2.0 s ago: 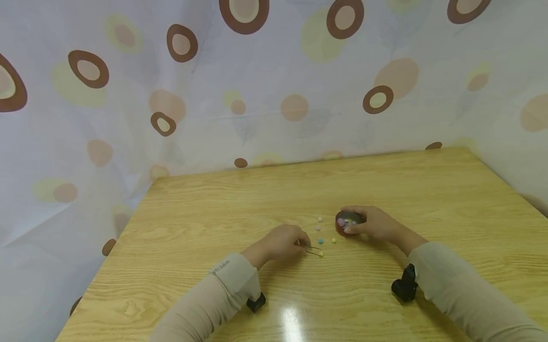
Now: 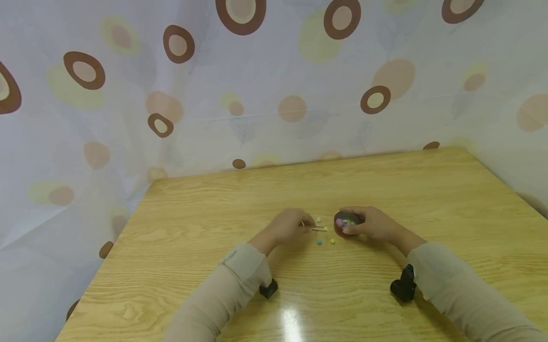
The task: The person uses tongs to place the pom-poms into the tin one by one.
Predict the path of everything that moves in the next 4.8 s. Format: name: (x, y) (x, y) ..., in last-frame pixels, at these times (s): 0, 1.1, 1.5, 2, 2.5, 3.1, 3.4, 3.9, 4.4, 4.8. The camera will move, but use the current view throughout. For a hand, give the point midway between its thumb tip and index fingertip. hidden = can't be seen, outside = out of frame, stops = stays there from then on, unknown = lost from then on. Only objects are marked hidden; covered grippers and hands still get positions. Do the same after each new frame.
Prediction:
small metal tongs: (313, 227) (330, 218) (331, 216) (321, 215) (311, 218) (308, 226) (308, 227) (308, 227) (310, 223) (315, 219)
yellow pom-pom: (325, 229) (342, 218) hidden hidden hidden hidden hidden hidden hidden hidden
lilac pom-pom: (317, 230) (317, 230) (317, 230) (317, 230) (317, 230) (317, 230) (317, 230) (316, 228) (319, 223) (325, 220)
left hand: (318, 226) (334, 217) (334, 215) (324, 214) (315, 218) (312, 225) (310, 226) (311, 226) (313, 222) (319, 219)

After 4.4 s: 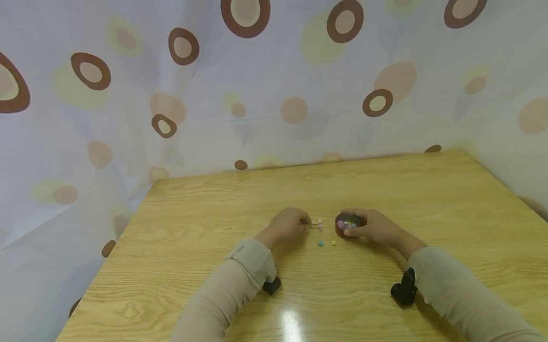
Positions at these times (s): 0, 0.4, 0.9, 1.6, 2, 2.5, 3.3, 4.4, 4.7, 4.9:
small metal tongs: (312, 224) (316, 221) (327, 219) (333, 215) (330, 215) (322, 214) (314, 215) (311, 218) (313, 216) (315, 215)
lilac pom-pom: (320, 225) (327, 222) (338, 219) (343, 214) hidden hidden hidden hidden hidden hidden
left hand: (314, 224) (320, 221) (330, 218) (335, 214) (331, 213) (325, 213) (317, 215) (314, 217) (316, 215) (319, 213)

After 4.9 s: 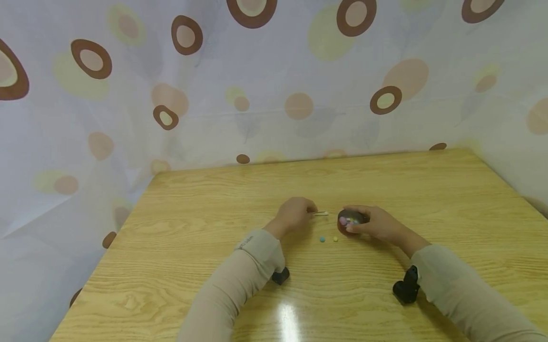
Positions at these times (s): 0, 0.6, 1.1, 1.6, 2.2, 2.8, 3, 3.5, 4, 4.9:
small metal tongs: (317, 214) (328, 213) (333, 213) (331, 212) (321, 216) (314, 227) (314, 231) stops
cream pom-pom: (326, 214) (337, 213) (343, 214) hidden hidden hidden hidden hidden hidden hidden
left hand: (320, 212) (329, 211) (335, 212) (333, 211) (324, 215) (318, 225) (317, 228) (315, 233) (316, 235) (316, 231)

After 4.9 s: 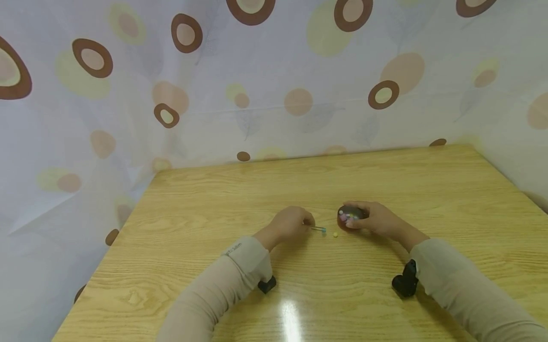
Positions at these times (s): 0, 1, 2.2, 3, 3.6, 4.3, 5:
small metal tongs: (313, 227) (329, 211) (335, 212) (323, 217) (320, 227) (325, 232) (326, 232)
blue pom-pom: (324, 230) (341, 213) hidden hidden hidden hidden hidden
left hand: (317, 225) (332, 210) (336, 210) (326, 215) (323, 226) (327, 230) (329, 230)

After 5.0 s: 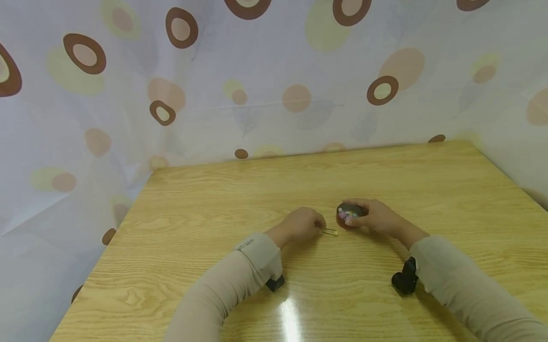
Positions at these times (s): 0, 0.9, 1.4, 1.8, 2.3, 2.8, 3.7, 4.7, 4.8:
small metal tongs: (325, 230) (325, 231) (325, 218) (329, 207) (333, 206) (335, 206) (319, 206) (310, 213) (310, 212)
yellow pom-pom: (336, 233) (335, 234) (336, 220) (341, 207) (343, 206) (347, 209) hidden hidden hidden
left hand: (328, 228) (329, 230) (328, 216) (333, 206) (336, 204) (336, 204) (321, 206) (311, 211) (310, 211)

